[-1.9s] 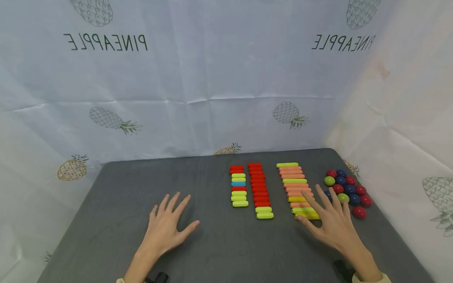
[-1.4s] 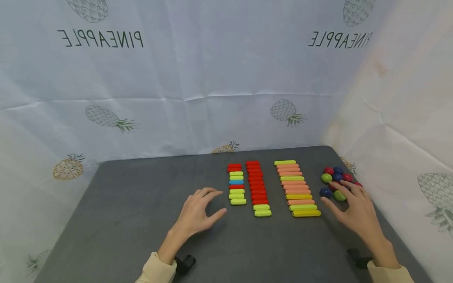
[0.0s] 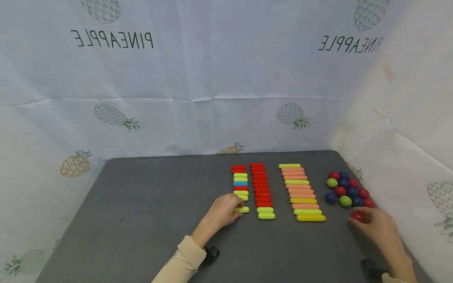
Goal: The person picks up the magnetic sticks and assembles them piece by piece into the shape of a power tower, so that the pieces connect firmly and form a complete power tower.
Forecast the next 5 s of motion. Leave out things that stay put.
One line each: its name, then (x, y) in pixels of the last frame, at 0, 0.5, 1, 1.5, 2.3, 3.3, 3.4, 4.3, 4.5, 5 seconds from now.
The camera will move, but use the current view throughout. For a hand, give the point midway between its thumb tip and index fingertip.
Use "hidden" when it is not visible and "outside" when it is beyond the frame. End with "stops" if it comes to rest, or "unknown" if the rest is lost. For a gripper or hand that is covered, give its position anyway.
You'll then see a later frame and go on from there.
short lime magnetic stick: (241, 210) (227, 220) (226, 222) (228, 218) (222, 224) (224, 221) (225, 219) (221, 221) (219, 221) (214, 225)
red magnetic ball: (359, 217) (297, 210) (254, 216) (241, 213) (227, 212) (213, 221) (214, 220) hidden hidden (208, 240)
dark blue magnetic ball: (331, 198) (331, 198) (331, 198) (331, 198) (331, 198) (313, 192) (294, 193) (234, 218) (230, 215) (219, 211)
left hand: (243, 214) (228, 225) (227, 228) (230, 224) (227, 218) (224, 227) (224, 225) (230, 224) (229, 219) (221, 216)
right hand: (356, 219) (294, 214) (249, 220) (236, 218) (280, 196) (311, 195) (293, 197) (230, 223) (231, 216) (240, 206)

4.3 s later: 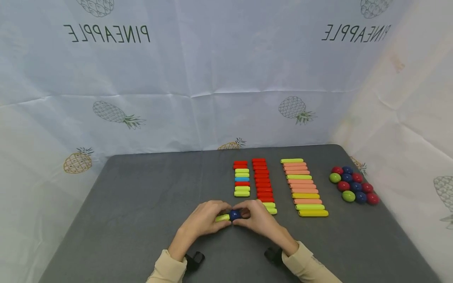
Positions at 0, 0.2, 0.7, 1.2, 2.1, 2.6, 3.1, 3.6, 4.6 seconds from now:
short lime magnetic stick: (222, 218) (221, 217) (215, 221) (214, 225) (215, 218) (216, 232) (224, 237) (223, 241) (227, 238)
red magnetic ball: hidden hidden (209, 237) (209, 237) (206, 235) (219, 248) (238, 243) (236, 252) (241, 245)
dark blue magnetic ball: (235, 215) (231, 212) (221, 208) (221, 208) (221, 210) (213, 215) hidden hidden (213, 231)
short lime magnetic stick: (242, 193) (242, 193) (242, 195) (243, 200) (231, 214) (225, 214) (219, 217) (222, 220) (223, 221)
green magnetic ball: (348, 196) (348, 196) (348, 196) (348, 196) (348, 196) (348, 196) (348, 196) (349, 196) (241, 207)
left hand: (232, 220) (231, 215) (222, 212) (226, 211) (229, 215) (222, 218) (220, 222) (224, 227) (226, 232)
right hand: (232, 219) (233, 212) (241, 202) (240, 205) (230, 219) (285, 194) (347, 190) (351, 194) (238, 210)

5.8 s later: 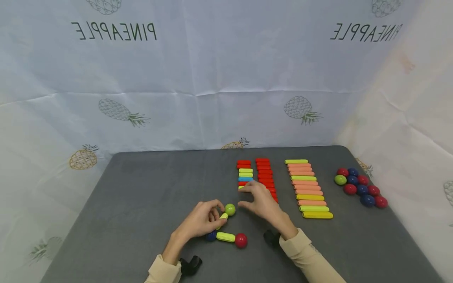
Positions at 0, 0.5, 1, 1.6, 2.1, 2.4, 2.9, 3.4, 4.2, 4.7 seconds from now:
short lime magnetic stick: (243, 188) (245, 191) (244, 201) (236, 211) (233, 217) stops
right hand: (237, 202) (244, 198) (242, 206) (235, 213) (232, 220) (230, 220) (267, 207) (312, 212) (242, 187) (239, 191)

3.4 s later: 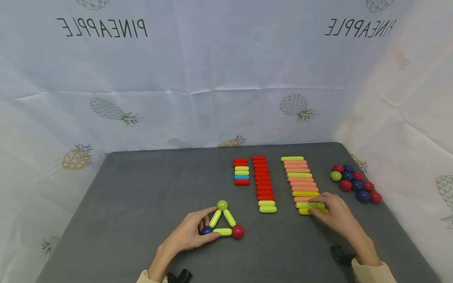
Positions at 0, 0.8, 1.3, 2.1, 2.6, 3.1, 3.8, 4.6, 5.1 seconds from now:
red magnetic ball: (238, 232) (238, 232) (238, 231) (239, 231) (238, 231) (238, 231) (238, 234) (236, 234) (234, 224)
short red magnetic stick: (242, 182) (240, 183) (238, 188) (220, 196) (220, 197) (221, 198) (222, 200) (221, 200) (218, 193)
short light blue magnetic stick: (241, 177) (241, 177) (241, 177) (241, 177) (241, 177) (240, 185) (239, 194) (237, 226) (234, 214)
left hand: (219, 224) (219, 224) (219, 223) (219, 224) (219, 224) (220, 214) (221, 215) (220, 215) (218, 209)
right hand: (308, 210) (238, 186) (235, 190) (219, 202) (239, 177) (239, 188) (237, 200) (235, 236) (233, 222)

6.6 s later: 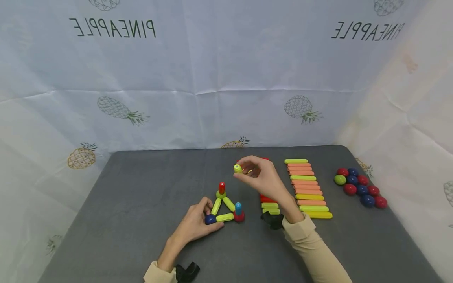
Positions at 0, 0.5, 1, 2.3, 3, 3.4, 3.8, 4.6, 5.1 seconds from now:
short lime magnetic stick: (238, 169) (209, 206) (210, 209) stops
dark blue magnetic ball: (367, 201) (367, 201) (367, 201) (367, 201) (368, 199) (370, 199) (302, 176) (236, 205) (236, 206)
right hand: (235, 174) (206, 210) (206, 212) (311, 169) (368, 200) (368, 197) (299, 178) (230, 211) (233, 210)

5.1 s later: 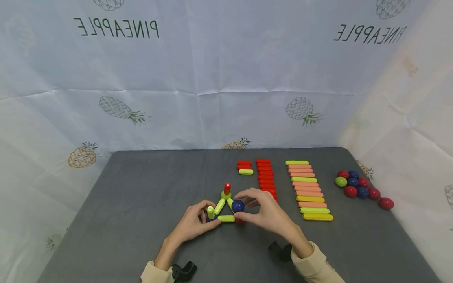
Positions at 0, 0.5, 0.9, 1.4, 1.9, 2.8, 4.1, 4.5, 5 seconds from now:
red magnetic ball: (350, 192) (350, 192) (350, 192) (349, 189) (354, 187) (215, 201) (210, 206) (210, 206) (204, 201)
right hand: (234, 211) (237, 211) (273, 188) (344, 186) (350, 184) (210, 206) (250, 180) (311, 162) (337, 177)

